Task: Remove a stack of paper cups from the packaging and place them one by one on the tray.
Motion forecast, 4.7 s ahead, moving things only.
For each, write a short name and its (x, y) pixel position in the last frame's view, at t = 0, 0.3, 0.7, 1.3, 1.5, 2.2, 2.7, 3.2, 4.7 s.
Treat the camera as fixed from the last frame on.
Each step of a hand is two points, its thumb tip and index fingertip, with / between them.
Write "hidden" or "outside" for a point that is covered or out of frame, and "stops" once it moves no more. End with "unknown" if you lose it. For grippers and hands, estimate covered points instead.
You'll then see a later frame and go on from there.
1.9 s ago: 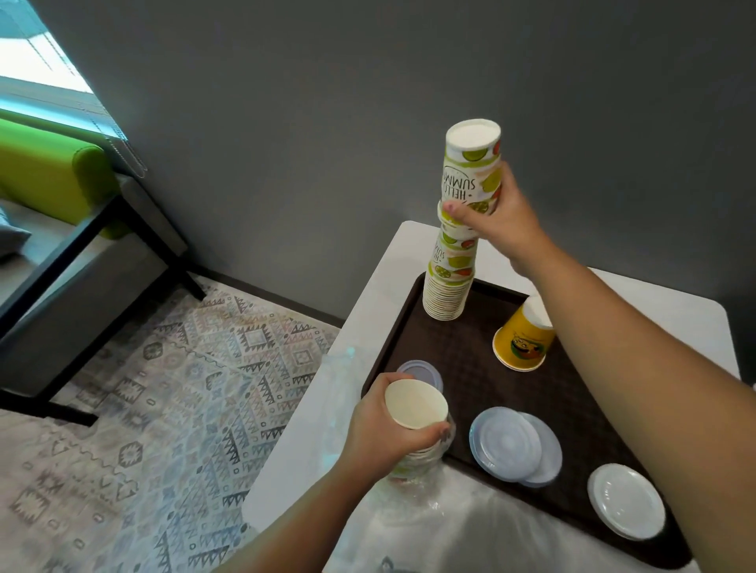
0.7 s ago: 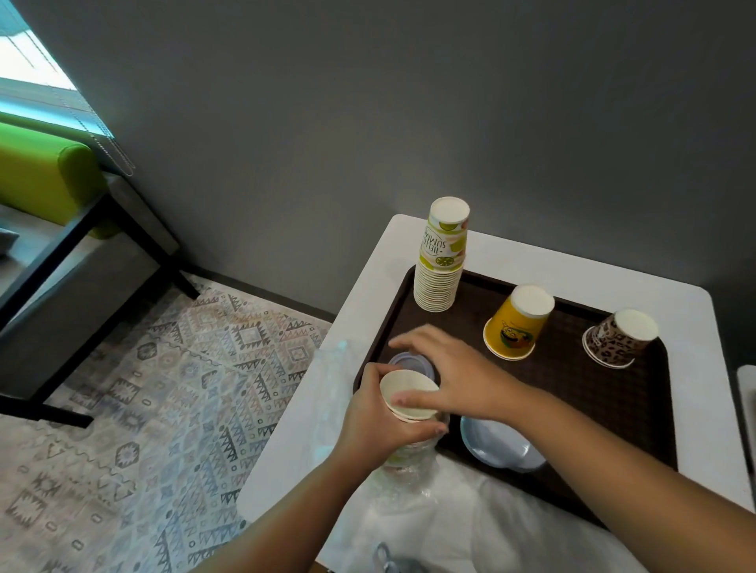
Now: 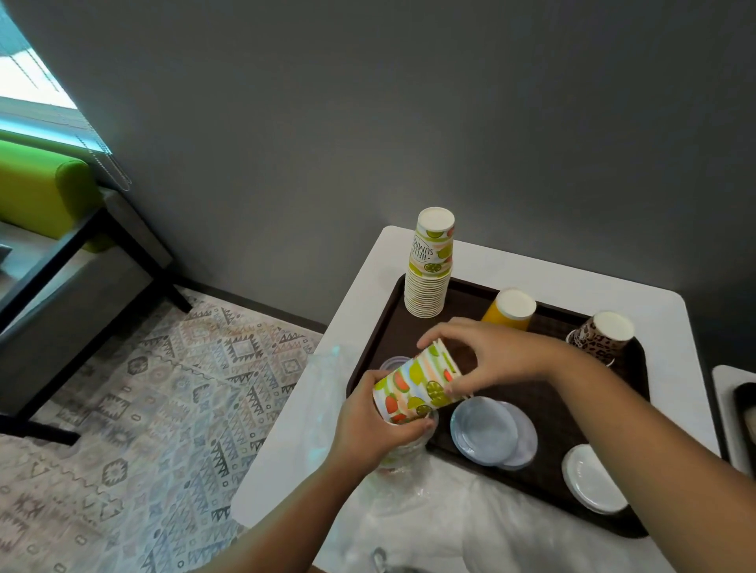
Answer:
fruit-print paper cup: (416, 383) (409, 342) (434, 171) (429, 231) (431, 235) (431, 235) (431, 235) (431, 235) hidden
fruit-print paper cup: hidden hidden hidden hidden hidden (403, 398) (430, 386) (433, 177) (430, 231)
stack of fruit-print paper cups: (402, 434) (397, 415) (397, 409) (398, 407) (399, 407) (401, 425) (396, 419) (395, 413) (398, 427)
left hand: (431, 428)/(400, 383) (428, 419)/(397, 375) (426, 418)/(394, 371) (427, 416)/(394, 365) (428, 420)/(393, 365) (434, 433)/(398, 374) (428, 426)/(394, 383) (423, 423)/(392, 375) (429, 435)/(392, 386)
right hand: (442, 391)/(416, 346) (423, 381)/(405, 327) (415, 209)/(440, 172) (416, 230)/(436, 199) (417, 235)/(453, 189) (387, 423)/(379, 363) (455, 420)/(428, 369) (407, 214)/(434, 179) (387, 428)/(374, 365)

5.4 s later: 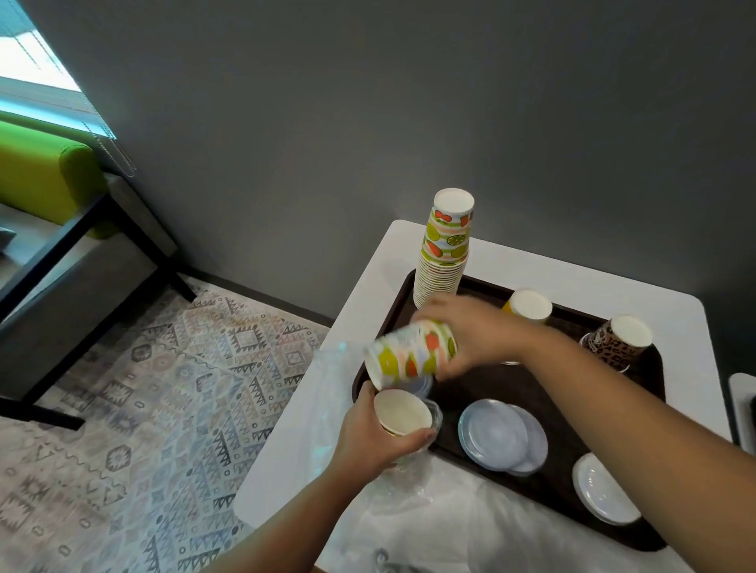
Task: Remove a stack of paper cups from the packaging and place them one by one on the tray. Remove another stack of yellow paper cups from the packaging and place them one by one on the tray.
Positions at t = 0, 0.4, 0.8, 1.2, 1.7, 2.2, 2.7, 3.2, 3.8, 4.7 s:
fruit-print paper cup: (410, 353) (442, 153) (446, 212) (447, 218) (447, 218) (447, 218) (447, 218) hidden hidden hidden
fruit-print paper cup: hidden hidden hidden hidden (405, 401) (411, 400) (445, 139) (452, 210) stops
clear plastic cup sleeve: (400, 475) (401, 467) (401, 464) (400, 467) (402, 474) (399, 472) (402, 449) (412, 429) (418, 379) (431, 453)
left hand: (432, 431)/(396, 387) (431, 432)/(395, 388) (431, 432)/(395, 387) (431, 439)/(393, 386) (434, 442)/(395, 383) (434, 428)/(404, 388) (427, 421)/(398, 372) (444, 459)/(422, 368) (395, 310)/(407, 314) (282, 357)/(285, 373)
right hand: (435, 376)/(411, 326) (427, 198)/(453, 165) (428, 249)/(456, 221) (420, 314)/(449, 277) (398, 423)/(376, 356) (434, 401)/(398, 362) (425, 177)/(460, 138) (428, 235)/(458, 208) (434, 387)/(429, 332) (598, 505)/(613, 514)

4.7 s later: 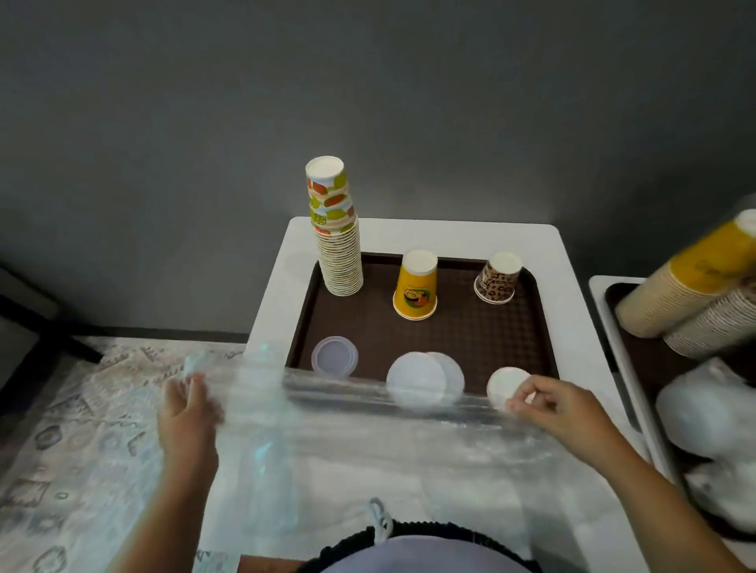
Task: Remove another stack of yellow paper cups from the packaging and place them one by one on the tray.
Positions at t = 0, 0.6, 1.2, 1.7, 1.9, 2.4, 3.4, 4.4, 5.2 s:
clear plastic cup sleeve: (360, 413) (407, 447) (411, 454) (407, 459) (407, 459) (433, 476) stops
stack of yellow paper cups: (685, 279) (685, 279) (685, 279) (685, 279) (685, 279) (685, 279) (721, 268) (654, 281) (500, 362)
clear plastic cup sleeve: (691, 272) (691, 272) (691, 272) (691, 272) (691, 272) (691, 272) (722, 260) (645, 283) (497, 369)
left hand: (196, 374)/(202, 388) (344, 417)/(333, 367) (382, 483)/(393, 433) (315, 462)/(324, 421) (303, 459)/(309, 418) (284, 404)/(282, 385) outside (659, 286)/(641, 247) (456, 467)/(439, 394)
right hand: (503, 407)/(514, 410) (484, 421)/(492, 386) (435, 497)/(435, 447) (503, 488)/(519, 435) (523, 491)/(532, 439) (543, 470)/(532, 450) (679, 304)/(722, 286) (695, 291)/(654, 296) (498, 359)/(548, 263)

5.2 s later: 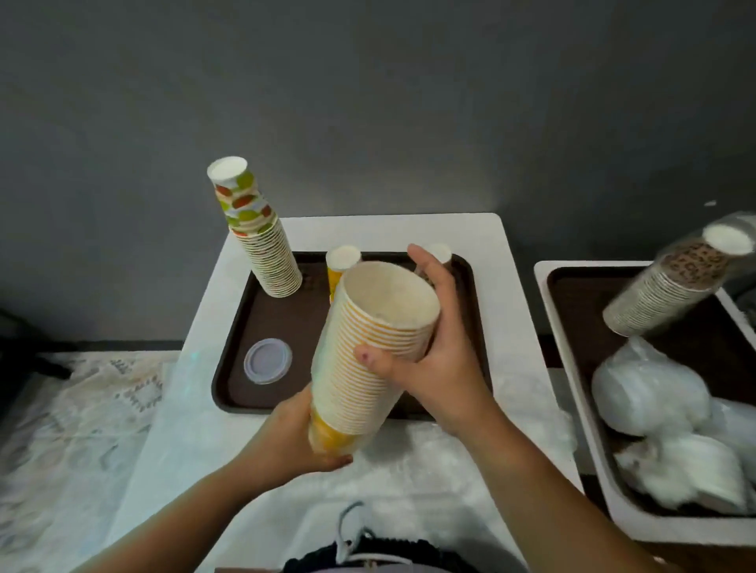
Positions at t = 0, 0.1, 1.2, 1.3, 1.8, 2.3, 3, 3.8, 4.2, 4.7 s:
stack of yellow paper cups: (369, 358) (338, 369) (304, 410) (305, 403) (289, 404) (285, 412) (287, 379) (202, 381) (199, 387) (206, 375)
clear plastic cup sleeve: (365, 366) (332, 379) (292, 426) (295, 418) (276, 410) (260, 465) (253, 449) (168, 460) (168, 450) (183, 436)
yellow paper cup: hidden hidden hidden hidden hidden hidden hidden hidden (61, 339) (68, 265)
left hand: (352, 466)/(346, 392) (337, 465)/(327, 386) (330, 485)/(325, 410) (316, 476)/(311, 413) (273, 470)/(272, 334) (309, 472)/(303, 383) (279, 478)/(288, 358) (253, 358)/(220, 293) (254, 363)/(229, 296) (246, 342)/(223, 292)
right hand: (351, 357)/(406, 255) (317, 387)/(364, 275) (247, 486)/(300, 390) (283, 491)/(317, 399) (317, 482)/(319, 441) (288, 498)/(306, 371) (268, 445)/(305, 368) (245, 277)/(225, 255) (187, 353)/(189, 274) (284, 277)/(238, 226)

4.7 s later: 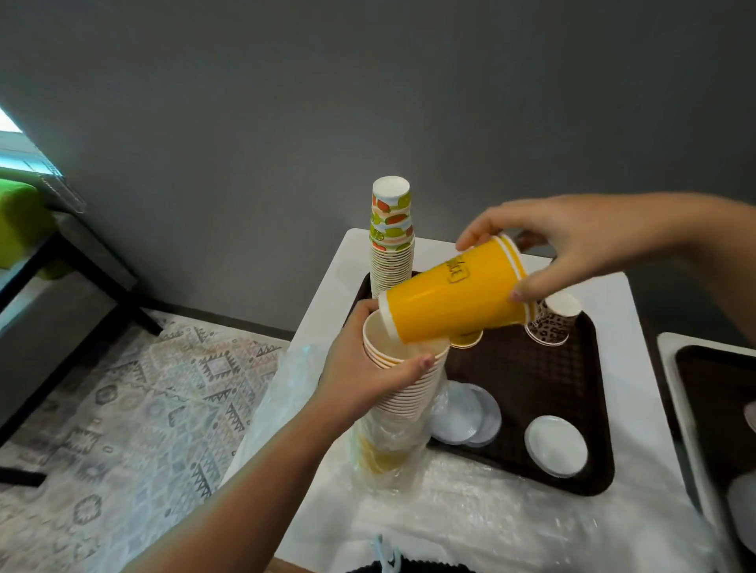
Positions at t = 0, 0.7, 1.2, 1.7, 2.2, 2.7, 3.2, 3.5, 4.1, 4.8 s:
stack of yellow paper cups: (397, 388) (402, 364) (402, 358) (408, 364) (405, 388) (398, 389) (399, 377) (400, 372) (404, 372) (407, 399)
clear plastic cup sleeve: (390, 447) (399, 418) (399, 407) (400, 417) (400, 442) (393, 442) (395, 432) (395, 424) (397, 423) (400, 444)
yellow paper cup: (458, 291) (473, 262) (461, 281) (467, 270) (467, 270) (467, 270) (467, 270) (467, 270) hidden hidden
yellow paper cup: hidden hidden hidden hidden (423, 320) (441, 286) (484, 213) (481, 230) (470, 263) (470, 263)
left hand: (437, 365)/(401, 307) (433, 347)/(399, 296) (435, 347)/(399, 294) (451, 361)/(408, 296) (448, 371)/(411, 300) (442, 357)/(399, 307) (437, 351)/(398, 297) (436, 350)/(398, 295) (448, 357)/(404, 296) (459, 375)/(419, 310)
right hand: (497, 312)/(453, 252) (451, 300)/(478, 261) (451, 292)/(470, 253) (434, 256)/(442, 224) (400, 359)/(382, 289) (489, 319)/(459, 256) (461, 259)/(487, 214) (462, 269)/(490, 238) (454, 253)/(469, 221) (404, 354)/(391, 281)

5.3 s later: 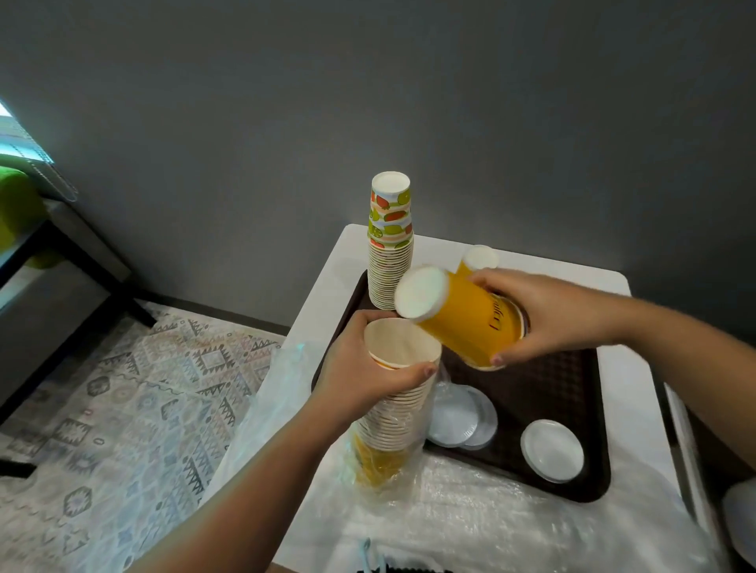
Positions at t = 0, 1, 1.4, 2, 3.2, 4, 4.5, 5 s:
stack of yellow paper cups: (392, 398) (391, 380) (391, 383) (399, 408) (395, 389) (390, 382) (396, 407) (394, 410)
clear plastic cup sleeve: (386, 452) (385, 430) (386, 437) (394, 458) (390, 437) (389, 431) (392, 454) (390, 455)
yellow paper cup: (462, 317) (477, 255) (474, 280) (477, 280) (477, 280) hidden hidden hidden
yellow paper cup: hidden hidden hidden (417, 347) (494, 210) (473, 270) (486, 272) (486, 272)
yellow paper cup: hidden hidden hidden hidden hidden hidden (404, 352) (428, 333)
left hand: (434, 367)/(393, 311) (431, 361)/(392, 309) (429, 362)/(391, 306) (441, 396)/(396, 318) (431, 374)/(388, 312) (437, 375)/(385, 311) (441, 406)/(390, 323) (440, 390)/(390, 325)
right hand: (479, 364)/(450, 288) (451, 278)/(489, 249) (459, 295)/(503, 268) (387, 378)/(375, 306) (466, 245)/(500, 208) (465, 273)/(501, 246) (389, 387)/(376, 307) (433, 334)/(414, 250)

